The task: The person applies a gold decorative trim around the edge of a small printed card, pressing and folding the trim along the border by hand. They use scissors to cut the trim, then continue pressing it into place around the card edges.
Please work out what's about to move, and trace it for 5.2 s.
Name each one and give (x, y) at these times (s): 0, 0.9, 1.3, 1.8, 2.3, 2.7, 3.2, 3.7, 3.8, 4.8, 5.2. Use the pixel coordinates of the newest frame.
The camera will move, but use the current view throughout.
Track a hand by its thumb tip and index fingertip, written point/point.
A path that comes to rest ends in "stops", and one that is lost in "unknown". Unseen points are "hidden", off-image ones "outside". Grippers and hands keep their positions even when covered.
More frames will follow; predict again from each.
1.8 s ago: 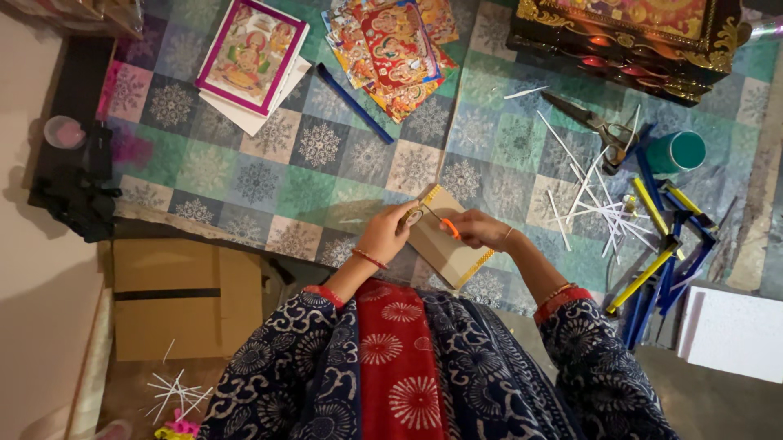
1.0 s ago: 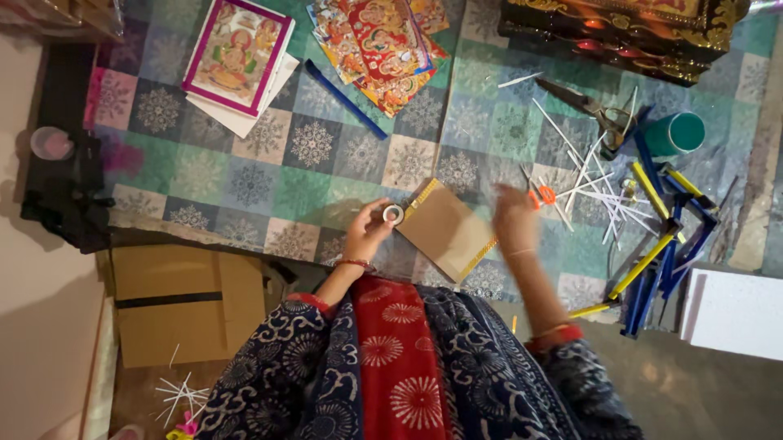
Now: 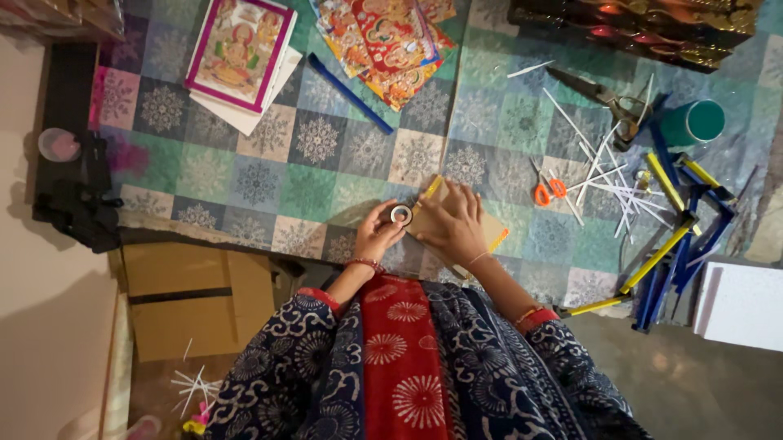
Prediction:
small printed deity card with gold border: (458, 226) (469, 196) stops
roll of gold trim tape: (401, 216) (381, 213) (420, 217) (439, 232) (438, 240) (442, 239) (445, 230) (444, 227) (444, 226) (461, 221) (460, 218)
left hand: (411, 211)/(403, 182) (390, 208)/(382, 179) (419, 224)/(419, 190) (421, 240)/(436, 223) (416, 260)/(434, 246) (434, 261)/(437, 231) (433, 235)/(443, 218) (423, 225)/(435, 215) (422, 224)/(431, 214) (451, 220)/(460, 196) (450, 214)/(457, 194)
right hand: (405, 232)/(411, 180) (512, 167)/(470, 171) (463, 217)/(463, 204) (460, 231)/(455, 222) (452, 243)/(449, 240) (430, 255)/(436, 216) (432, 248)/(462, 207) (430, 243)/(459, 204) (430, 241)/(459, 204) (446, 236)/(480, 206) (447, 231)/(482, 205)

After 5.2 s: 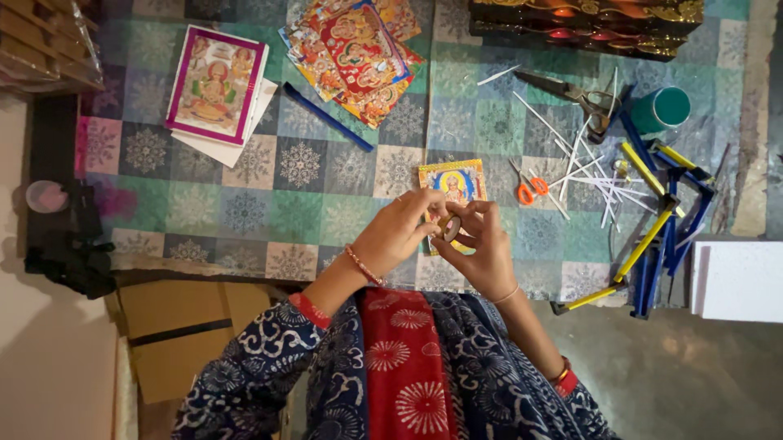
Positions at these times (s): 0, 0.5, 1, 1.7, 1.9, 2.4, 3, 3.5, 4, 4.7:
roll of gold trim tape: (448, 227) (462, 230) (459, 237) (446, 244) (445, 246) (446, 239) (440, 235) (445, 234) (442, 241) (441, 245)
left hand: (437, 225)/(441, 205) (448, 241)/(447, 216) (450, 243)/(453, 214) (441, 240)/(450, 208) (442, 243)/(440, 209) (436, 238)/(436, 209) (434, 224)/(431, 205) (433, 238)/(425, 206) (431, 237)/(433, 210) (432, 238)/(429, 212)
right hand: (436, 241)/(467, 212) (447, 247)/(486, 224) (449, 256)/(487, 222) (435, 264)/(468, 225) (435, 263)/(467, 227) (435, 258)/(469, 219) (429, 252)/(458, 218) (434, 250)/(466, 218) (430, 258)/(456, 223) (431, 261)/(461, 226)

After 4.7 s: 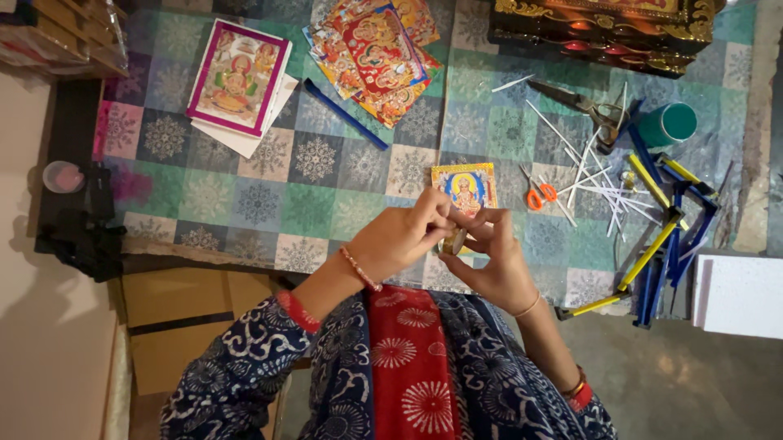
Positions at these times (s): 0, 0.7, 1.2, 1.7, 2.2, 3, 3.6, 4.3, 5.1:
roll of gold trim tape: (454, 241) (448, 243) (451, 242) (450, 241) (446, 244) (445, 246) (444, 253) (452, 247) (442, 252)
left hand: (446, 234)/(445, 208) (445, 231)/(443, 212) (442, 237)/(446, 219) (444, 234)/(448, 215) (441, 235)/(447, 215) (441, 235)/(446, 219) (439, 251)/(439, 216) (443, 245)/(441, 209) (441, 242)/(441, 209)

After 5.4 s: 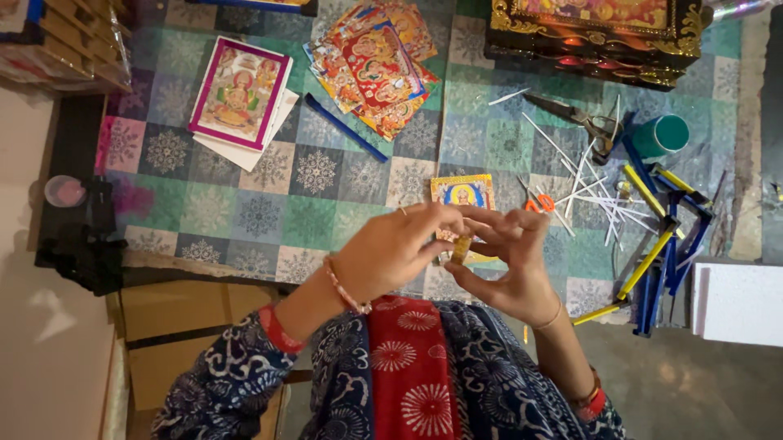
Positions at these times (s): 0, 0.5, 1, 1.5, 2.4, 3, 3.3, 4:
roll of gold trim tape: (461, 249) (464, 240) (468, 236) (470, 230) (464, 218) (451, 220) stops
left hand: (452, 253)/(454, 228) (454, 252)/(461, 231) (448, 256)/(466, 239) (450, 262)/(469, 241) (455, 227)/(461, 203) (444, 211)/(450, 223) stops
right hand: (451, 266)/(499, 226) (449, 260)/(499, 231) (452, 262)/(499, 234) (451, 258)/(503, 231) (468, 232)/(476, 215) (459, 221)/(454, 209) stops

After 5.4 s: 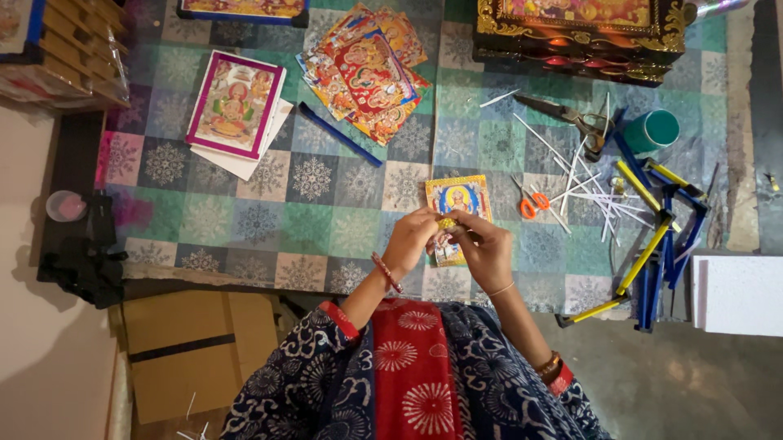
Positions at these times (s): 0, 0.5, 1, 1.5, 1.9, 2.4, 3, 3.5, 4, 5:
roll of gold trim tape: (447, 225) (447, 224) (446, 222) (448, 220) (459, 218) (460, 220) (464, 219) (461, 208) (460, 209) (465, 196)
left hand: (435, 219)/(445, 230) (436, 219)/(442, 233) (438, 222)/(449, 231) (438, 221)/(450, 228) (453, 228)/(449, 210) (448, 232)/(449, 220) (454, 223)/(449, 207) (453, 228)/(452, 212) (449, 226)/(450, 218) (452, 212)/(453, 204)
right hand: (454, 227)/(449, 215) (453, 225)/(450, 213) (455, 223)/(452, 212) (455, 224)/(453, 211) (466, 223)/(463, 210) (466, 225)/(465, 211) (470, 229)/(470, 214) (464, 232)/(471, 219) (455, 234)/(467, 231) (460, 222)/(470, 218)

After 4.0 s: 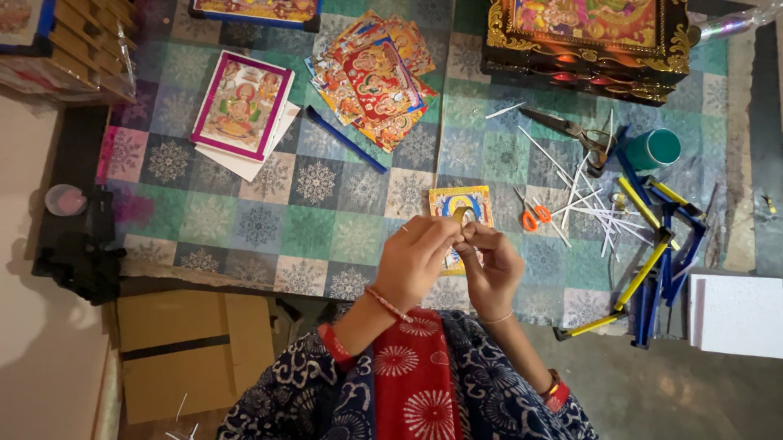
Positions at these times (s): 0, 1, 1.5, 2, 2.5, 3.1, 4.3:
roll of gold trim tape: (465, 221) (470, 208) (472, 205) (474, 206) (477, 212) (476, 217) (477, 258)
left hand: (453, 238)/(456, 230) (457, 224)/(459, 216) (458, 217)/(460, 211) (459, 217)/(459, 213) (462, 225)/(461, 217) (466, 232)/(460, 220) (458, 268)/(475, 260)
right hand: (458, 245)/(470, 242) (463, 234)/(473, 230) (464, 230)/(473, 228) (465, 231)/(475, 228) (467, 236)/(477, 233) (468, 241)/(478, 237) (495, 285)/(500, 276)

